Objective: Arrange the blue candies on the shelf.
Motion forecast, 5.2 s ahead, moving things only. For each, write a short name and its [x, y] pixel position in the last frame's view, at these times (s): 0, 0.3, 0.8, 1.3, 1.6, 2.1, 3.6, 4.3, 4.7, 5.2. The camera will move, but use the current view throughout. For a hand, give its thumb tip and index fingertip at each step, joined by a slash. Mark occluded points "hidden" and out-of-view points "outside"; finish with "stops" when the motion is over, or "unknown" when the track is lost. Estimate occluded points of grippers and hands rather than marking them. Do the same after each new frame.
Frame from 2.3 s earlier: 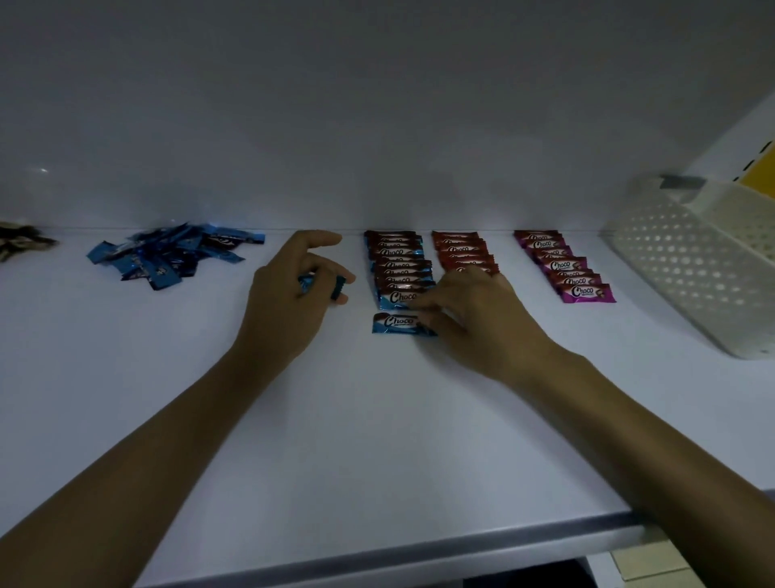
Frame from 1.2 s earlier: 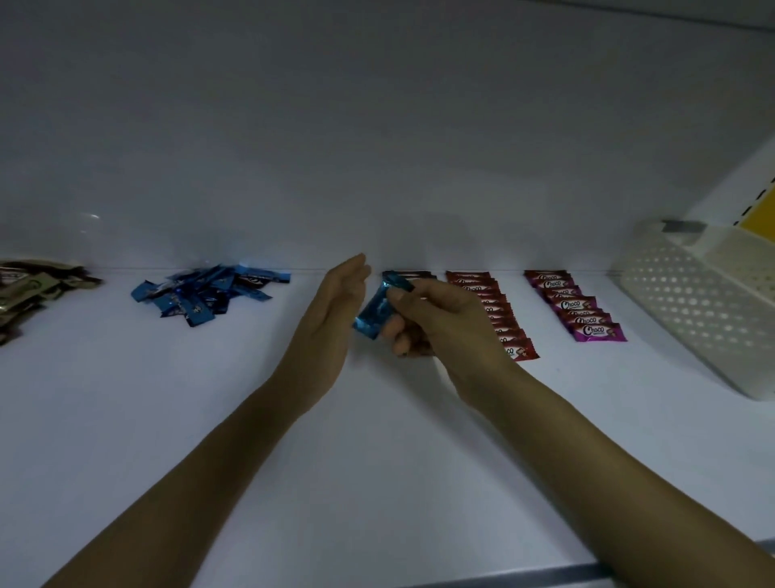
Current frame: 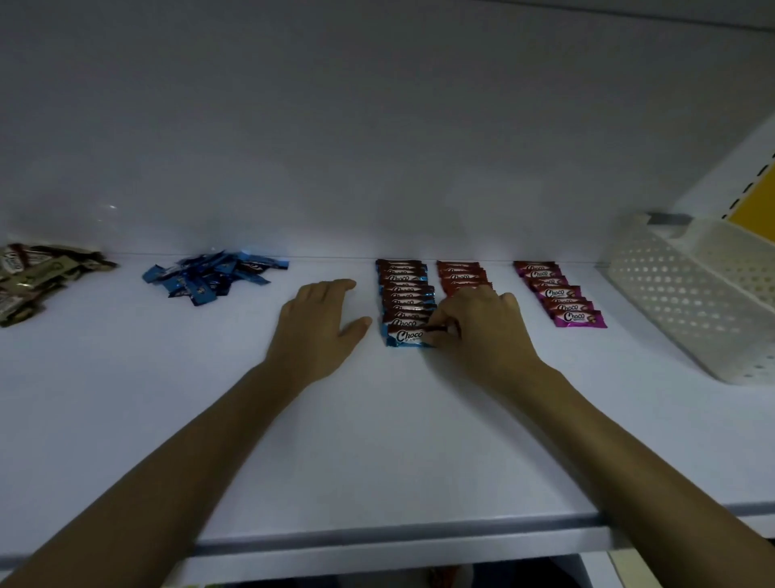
bunch of blue candies: [211, 275] [211, 275] [211, 275] [211, 275] [214, 268] [228, 268] [286, 268] [286, 280] [291, 272] [318, 289]
blue Choco candy: hidden hidden hidden hidden hidden hidden [308, 231] [315, 232] [338, 330] [354, 361]
left hand: [368, 312]/[350, 274] [380, 319]/[350, 272] [377, 317]/[353, 275] [308, 302]/[307, 265] [266, 286]/[226, 243] [254, 284]/[241, 252] [295, 262]/[299, 249] [291, 268]/[296, 252] [313, 278]/[303, 256] [340, 306]/[336, 283]
right hand: [420, 320]/[425, 312] [413, 322]/[421, 307] [418, 323]/[419, 307] [316, 279]/[308, 266] [288, 280]/[289, 254] [256, 281]/[246, 267] [312, 241]/[298, 218] [329, 230]/[314, 218] [339, 333]/[318, 324] [355, 360]/[357, 346]

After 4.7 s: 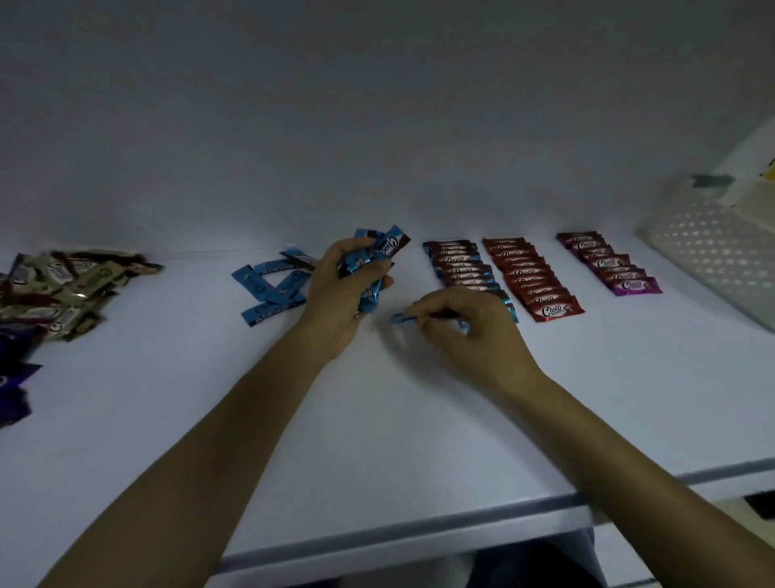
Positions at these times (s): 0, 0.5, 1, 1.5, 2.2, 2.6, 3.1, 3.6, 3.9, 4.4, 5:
bunch of blue candies: [369, 262] [406, 279] [437, 290] [434, 288] [422, 285] [441, 303] [445, 309] [456, 308] [450, 296] [435, 294] [444, 304]
blue Choco candy: [427, 318] [438, 347] [494, 331] [491, 325] [494, 326] [494, 326] [494, 326] hidden hidden hidden hidden
blue Choco candy: hidden hidden hidden hidden [506, 298] [511, 362] [511, 361] [495, 335] stops
blue Choco candy: hidden hidden hidden hidden hidden hidden hidden hidden hidden [474, 265] [519, 319]
left hand: [385, 266]/[376, 244] [419, 293]/[416, 270] [443, 310]/[445, 283] [441, 309]/[443, 283] [432, 305]/[435, 277] [451, 327]/[453, 297] [453, 331]/[457, 302] [454, 334]/[476, 282] [458, 326]/[476, 271] [442, 317]/[461, 282] [446, 324]/[462, 287]
right hand: [425, 321]/[407, 313] [439, 346]/[438, 332] [505, 331]/[501, 313] [496, 312]/[494, 297] [500, 276]/[498, 282] [501, 358]/[487, 338] [516, 356]/[509, 336] [503, 315]/[500, 304] [467, 280]/[457, 284] [470, 271]/[460, 277] [528, 313]/[527, 331]

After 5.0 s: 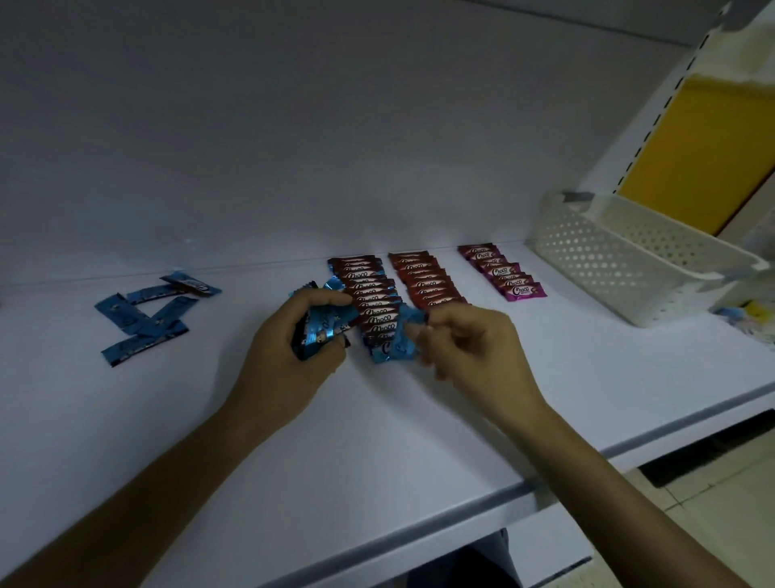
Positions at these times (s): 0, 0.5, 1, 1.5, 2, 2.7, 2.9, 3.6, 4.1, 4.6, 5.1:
bunch of blue candies: [322, 321] [326, 323] [325, 326] [314, 313] [305, 310] [337, 329] [333, 327] [329, 321] [313, 316] [320, 312] [336, 329]
blue Choco candy: [406, 331] [417, 392] [404, 356] [393, 360] [393, 360] [393, 360] [393, 360] hidden hidden hidden hidden
blue Choco candy: hidden hidden hidden hidden [324, 263] [417, 403] [414, 401] [410, 366] [405, 366] [405, 366] hidden
blue Choco candy: hidden hidden hidden hidden hidden hidden hidden hidden [365, 295] [398, 326] [432, 381]
left hand: [340, 342]/[348, 302] [344, 345]/[355, 307] [344, 344]/[354, 289] [332, 336]/[317, 247] [319, 296]/[312, 249] [360, 340]/[345, 274] [358, 337]/[342, 278] [358, 334]/[332, 264] [330, 298]/[334, 271] [340, 306]/[339, 275] [364, 333]/[355, 313]
right hand: [416, 324]/[416, 342] [424, 388]/[408, 385] [412, 348]/[407, 331] [320, 290]/[330, 307] [331, 260]/[330, 280] [398, 384]/[384, 356] [409, 385]/[411, 360] [412, 344]/[409, 330] [375, 289]/[370, 291] [408, 336]/[406, 326] [433, 379]/[417, 368]

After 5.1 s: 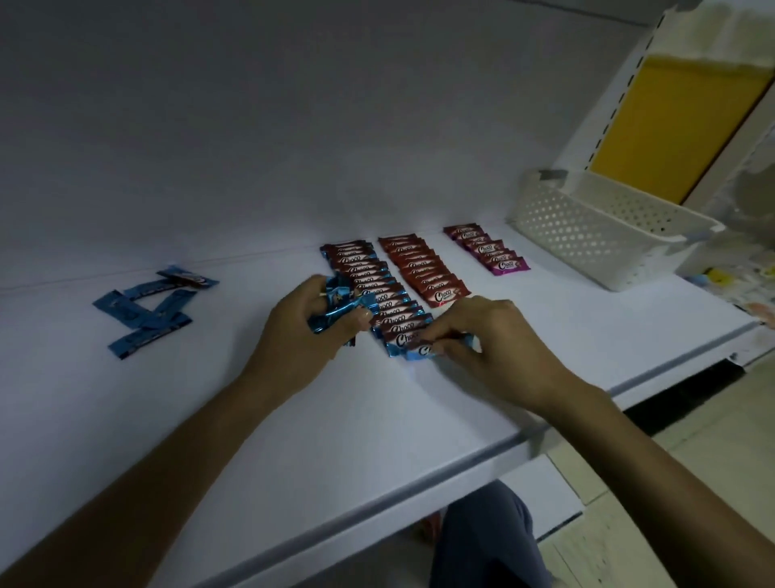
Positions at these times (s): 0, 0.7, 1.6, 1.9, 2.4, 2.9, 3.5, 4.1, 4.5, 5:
bunch of blue candies: [340, 307] [342, 311] [360, 314] [353, 318] [339, 305] [366, 322] [368, 322] [369, 323] [362, 320] [360, 322]
blue Choco candy: [434, 348] [417, 347] stops
blue Choco candy: hidden hidden hidden [377, 280] [412, 298] [420, 383] [424, 393] [455, 350] [464, 324] [437, 375]
left hand: [367, 308]/[357, 290] [365, 308]/[356, 299] [369, 297]/[377, 307] [365, 296]/[375, 307] [348, 290]/[359, 287] [383, 320]/[384, 314] [383, 322]/[386, 314] [384, 325]/[387, 324] [376, 315]/[379, 314] [377, 316]/[381, 313]
right hand: [433, 347]/[418, 339] [413, 347]/[401, 326] [404, 316]/[398, 308] [386, 300]/[385, 304] [425, 294]/[420, 293] [436, 362]/[429, 351] [425, 384]/[437, 355] [452, 347]/[455, 339] [456, 322]/[451, 317] [443, 372]/[437, 357]

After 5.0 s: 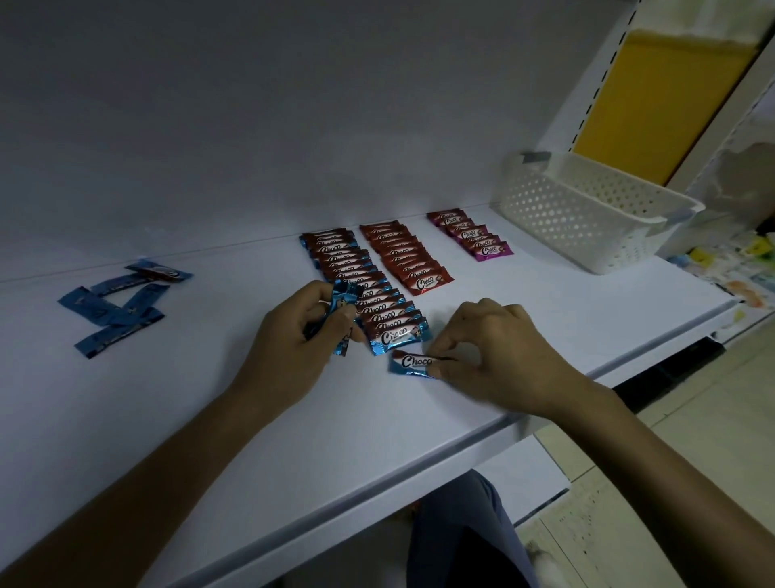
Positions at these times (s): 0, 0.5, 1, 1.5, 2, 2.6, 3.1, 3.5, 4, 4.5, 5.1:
bunch of blue candies: [337, 313] [338, 313] [280, 295] [265, 327] [302, 349] [298, 314] [277, 288] [302, 275] [284, 280] [301, 293] [322, 301]
blue Choco candy: [418, 364] [406, 343] [398, 344] [398, 344] [398, 344] hidden hidden hidden hidden hidden hidden
blue Choco candy: hidden hidden [347, 275] [367, 280] [413, 364] [407, 357] [402, 351] [402, 351] [402, 351] [402, 351] hidden
blue Choco candy: hidden hidden hidden hidden hidden hidden hidden hidden [334, 254] [362, 286] [416, 364]
left hand: [354, 306]/[358, 303] [356, 314]/[343, 314] [319, 271]/[324, 276] [265, 253]/[289, 260] [312, 279]/[334, 279] [302, 278]/[319, 253] [257, 243]/[313, 257] [294, 266]/[318, 253] [283, 268]/[295, 265] [319, 288]/[320, 277] [337, 303]/[332, 290]
right hand: [423, 361]/[417, 346] [410, 342]/[406, 319] [364, 269]/[369, 306] [382, 296]/[381, 284] [416, 359]/[411, 343] [320, 331]/[325, 301] [297, 279]/[293, 292] [316, 289]/[303, 261] [353, 270]/[344, 276] [379, 284]/[365, 276] [425, 351]/[415, 341]

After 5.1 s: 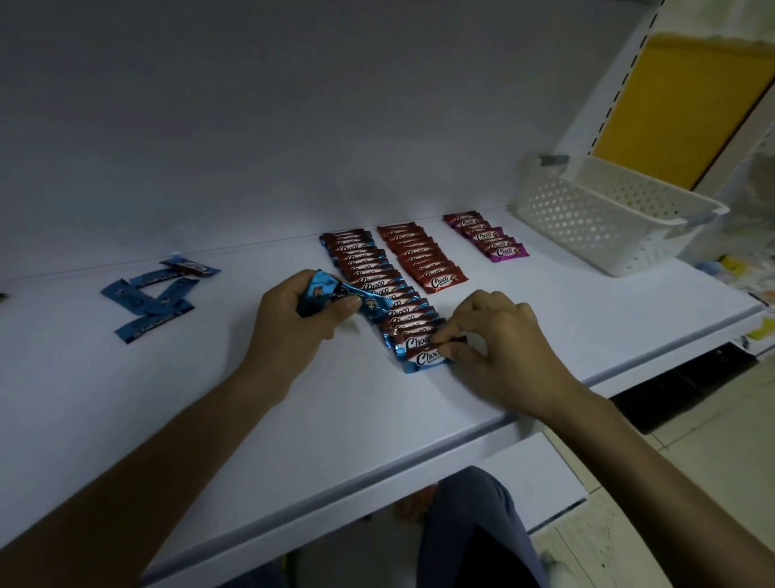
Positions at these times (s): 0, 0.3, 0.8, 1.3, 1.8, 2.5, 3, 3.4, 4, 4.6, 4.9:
bunch of blue candies: [339, 295] [339, 296] [325, 298] [317, 302] hidden hidden hidden hidden hidden hidden hidden
blue Choco candy: hidden hidden [351, 281] [371, 290] [436, 367] [437, 354] [437, 354] [437, 354] hidden hidden hidden
blue Choco candy: hidden hidden hidden hidden [304, 284] [286, 280] [197, 316] [279, 287] [456, 344] [444, 368] [444, 369]
left hand: [354, 297]/[349, 285] [345, 293]/[342, 286] [348, 294]/[349, 275] [354, 295]/[354, 292] [312, 287]/[341, 281] [306, 264]/[338, 286] [173, 255]/[215, 229] [204, 239]/[272, 231] [372, 325]/[365, 287] [369, 325]/[356, 278] [354, 318]/[358, 293]
right hand: [437, 346]/[428, 335] [427, 334]/[423, 316] [364, 273]/[366, 259] [367, 293]/[362, 289] [440, 359]/[432, 350] [440, 325]/[432, 322] [231, 281]/[214, 293] [287, 289]/[280, 291] [463, 329]/[470, 319] [453, 350]/[445, 342] [462, 323]/[438, 310]

